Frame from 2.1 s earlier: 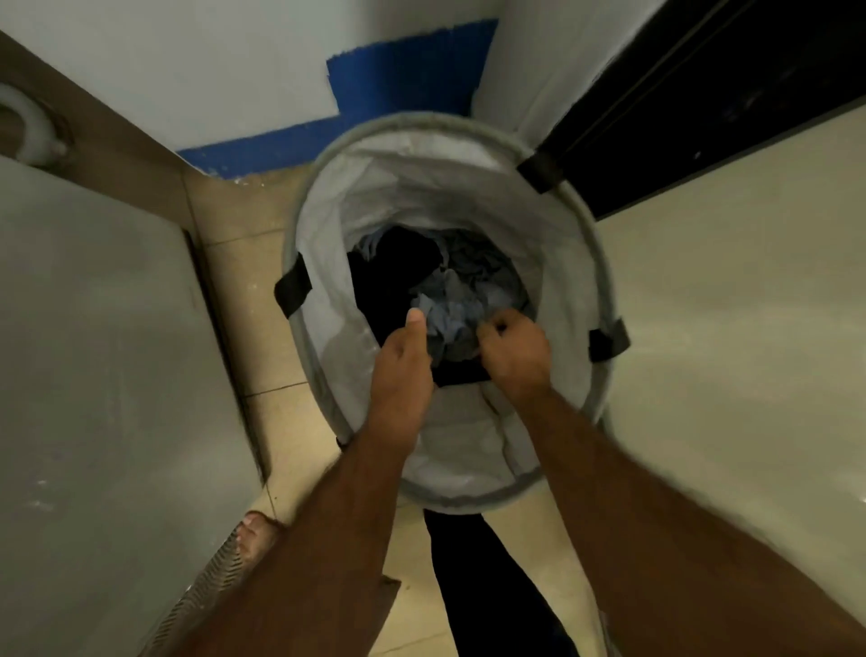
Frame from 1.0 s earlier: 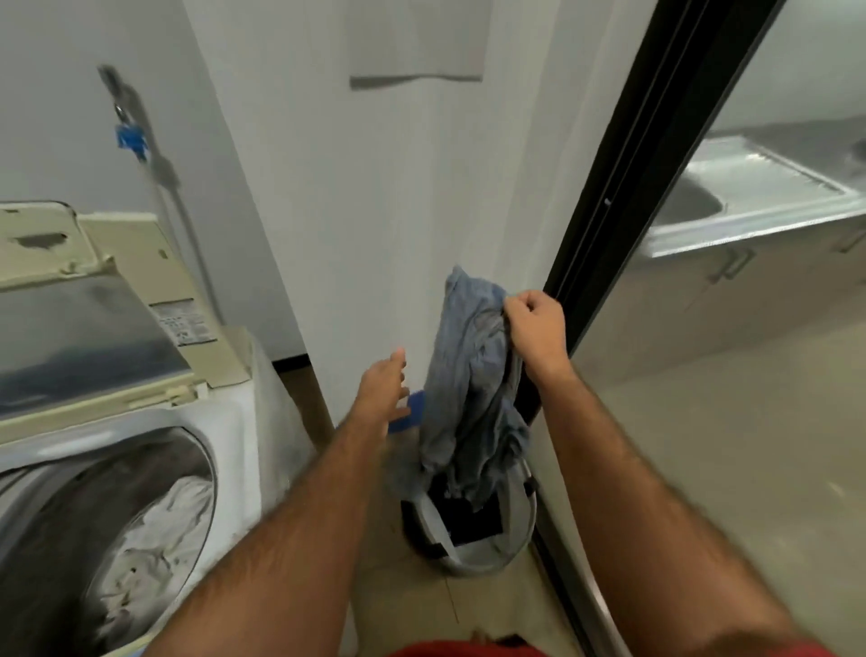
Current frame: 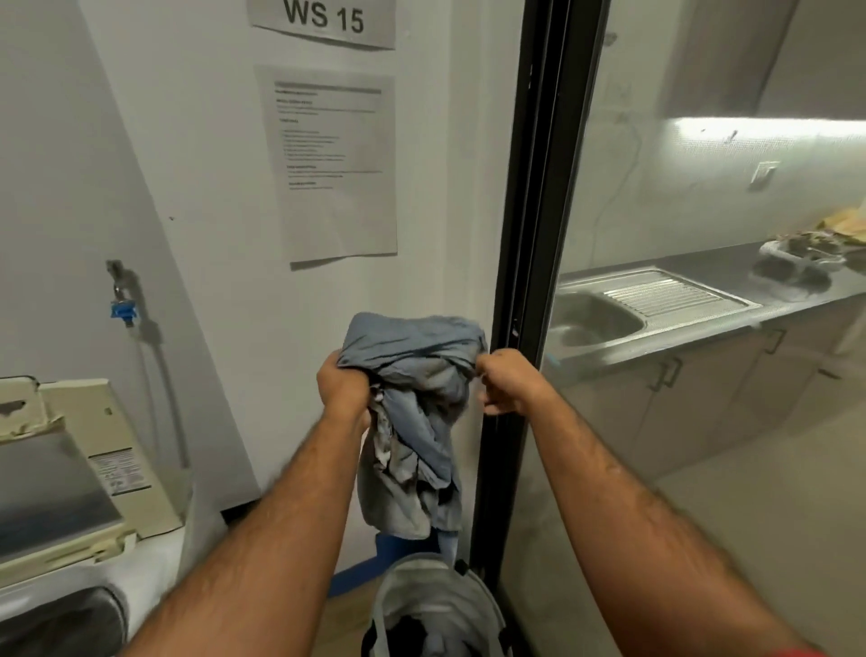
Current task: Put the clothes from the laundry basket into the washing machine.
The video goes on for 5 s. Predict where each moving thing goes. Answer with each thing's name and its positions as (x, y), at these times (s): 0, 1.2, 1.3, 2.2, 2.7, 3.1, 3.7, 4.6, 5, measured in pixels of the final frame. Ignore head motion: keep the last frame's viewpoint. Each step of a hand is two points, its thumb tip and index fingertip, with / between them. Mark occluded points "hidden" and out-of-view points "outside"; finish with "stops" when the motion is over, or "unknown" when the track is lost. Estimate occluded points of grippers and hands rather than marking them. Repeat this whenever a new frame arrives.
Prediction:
grey-blue shirt: (413, 400) (408, 362) (407, 359) (385, 386) (298, 418) (165, 518) outside outside outside

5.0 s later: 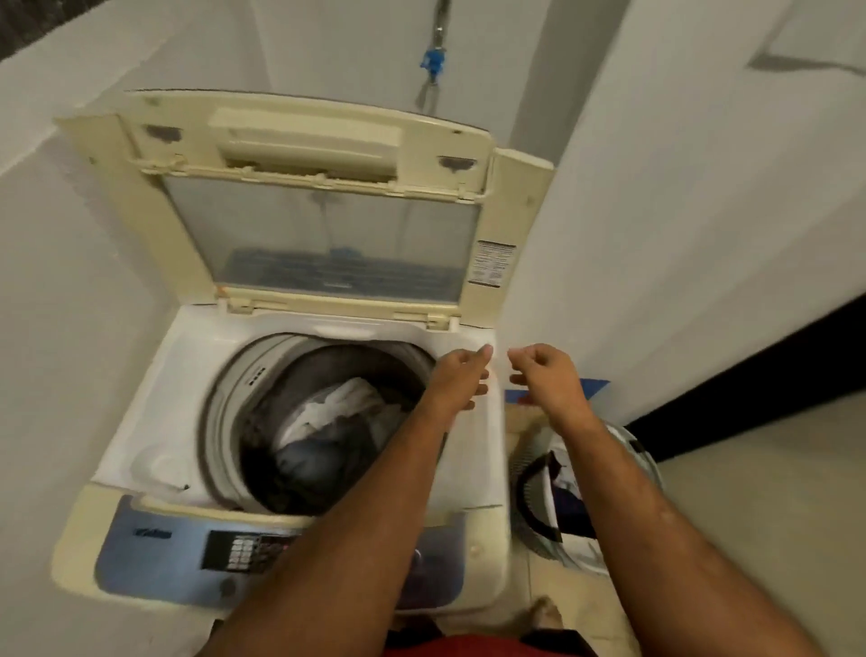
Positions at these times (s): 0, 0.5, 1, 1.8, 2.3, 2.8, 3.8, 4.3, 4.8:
blue, navy and grey shirt: hidden (579, 481) (579, 481) (579, 481) (638, 457) (697, 443) (751, 401) (824, 331) outside
black garment: (571, 512) (571, 512) (571, 512) (571, 512) (613, 456) (643, 535) stops
left hand: (489, 345)/(488, 359) (671, 407)/(667, 422) (634, 469)/(628, 476) (581, 477)/(578, 485) (608, 458)/(601, 438) (700, 430)/(682, 396) (812, 305)/(813, 328) outside/(855, 269) outside
right hand: (512, 348)/(513, 364) (702, 447)/(698, 461) (635, 508)/(637, 514) (562, 499)/(561, 502) (641, 451)/(644, 450) (773, 404)/(772, 410) outside outside outside

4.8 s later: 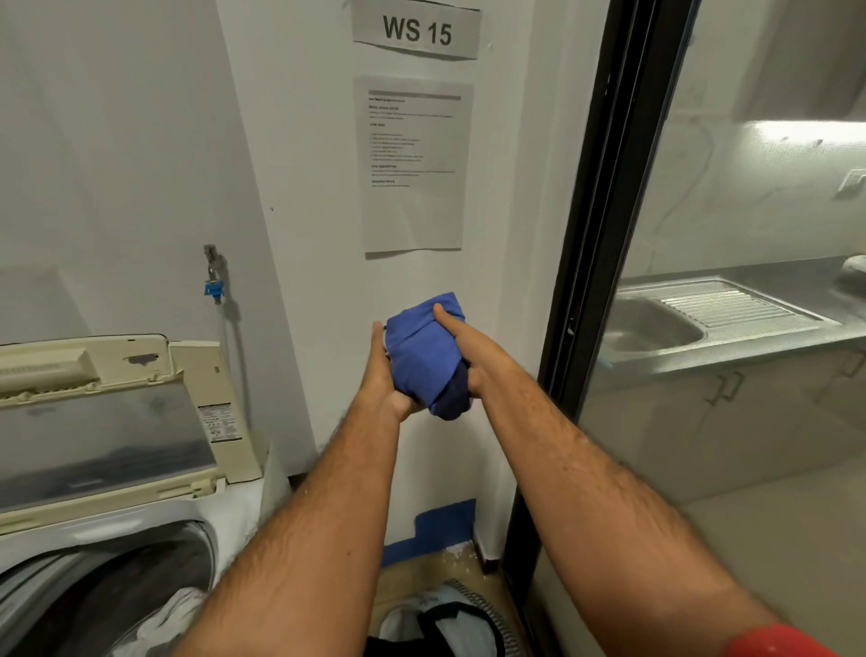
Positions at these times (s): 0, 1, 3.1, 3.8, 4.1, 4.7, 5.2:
blue, navy and grey shirt: (428, 355) (425, 342) (95, 639) (98, 634) (100, 631) hidden hidden
left hand: (399, 317)/(443, 346) (332, 351)/(362, 386) (64, 616)/(73, 647) (187, 501)/(202, 513) (279, 507)/(286, 520) (390, 578)/(395, 594) outside
right hand: (429, 306)/(423, 336) (443, 307)/(428, 320) (90, 625)/outside (216, 512)/(211, 519) (334, 548)/(326, 555) (428, 639)/(430, 651) outside

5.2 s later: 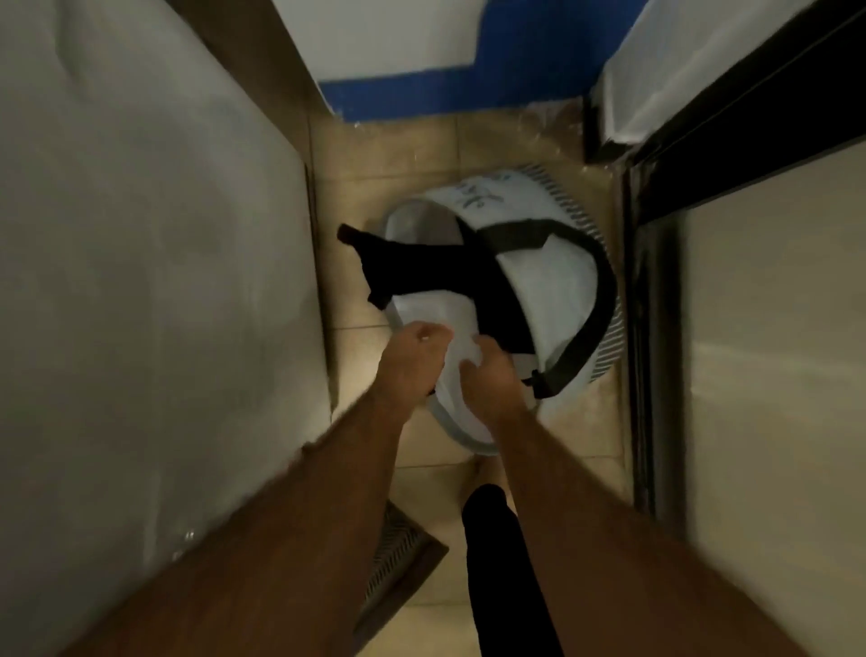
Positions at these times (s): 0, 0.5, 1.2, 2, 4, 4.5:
black garment: (447, 275) (485, 282) (588, 226) hidden hidden hidden
fabric laundry basket: (503, 301) (523, 296) (427, 424) stops
left hand: (448, 328)/(453, 346) (458, 327)/(461, 330) (488, 258)/(489, 273) unknown
right hand: (466, 364)/(476, 339) (538, 302)/(543, 305) (657, 231)/(662, 202) unknown

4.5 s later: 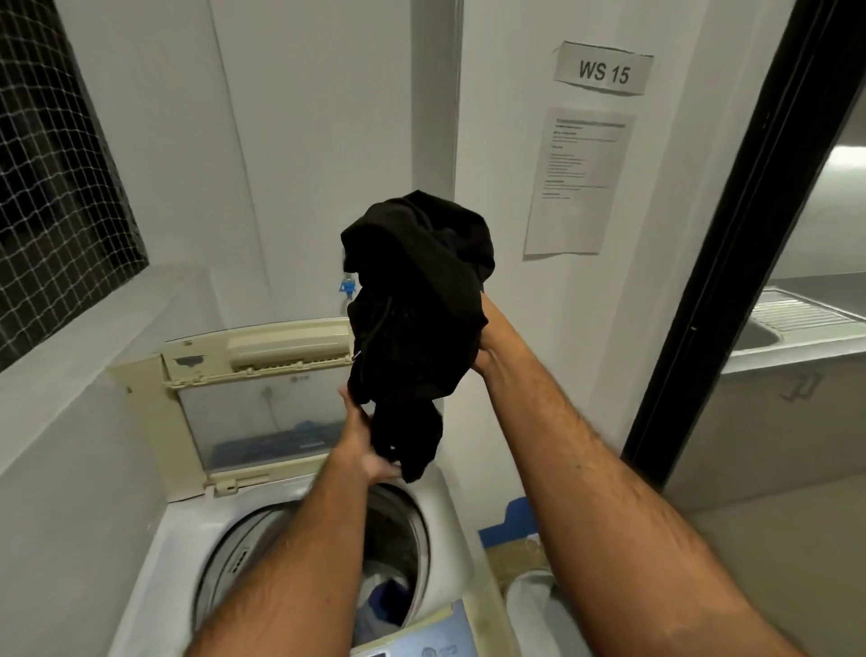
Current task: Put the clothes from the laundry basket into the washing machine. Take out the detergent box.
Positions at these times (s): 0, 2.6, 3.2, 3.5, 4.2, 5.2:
black garment: (413, 318) (311, 544) (321, 566) stops
left hand: (347, 379)/(403, 408) (276, 522)/(290, 555) (272, 517)/(281, 532) (271, 506)/(282, 520) (278, 480)/(296, 499) (282, 480)/(300, 496)
right hand: (451, 283)/(430, 290) (324, 522)/(316, 546) (346, 516)/(350, 528) (359, 496)/(357, 507) (365, 460)/(351, 479) (365, 459)/(345, 477)

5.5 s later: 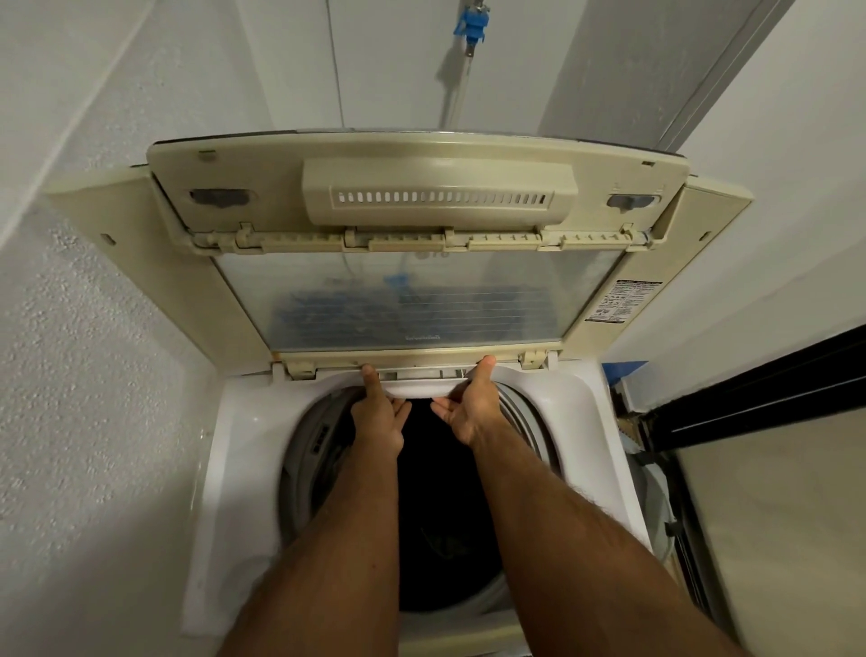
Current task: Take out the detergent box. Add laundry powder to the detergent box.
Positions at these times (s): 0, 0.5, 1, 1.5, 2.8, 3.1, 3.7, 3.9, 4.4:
left hand: (371, 366)/(392, 383) (379, 385)/(378, 393) (382, 406)/(380, 410) (372, 440)/(366, 438) unknown
right hand: (486, 354)/(453, 366) (457, 384)/(449, 393) (463, 403)/(450, 410) (462, 432)/(459, 441) unknown

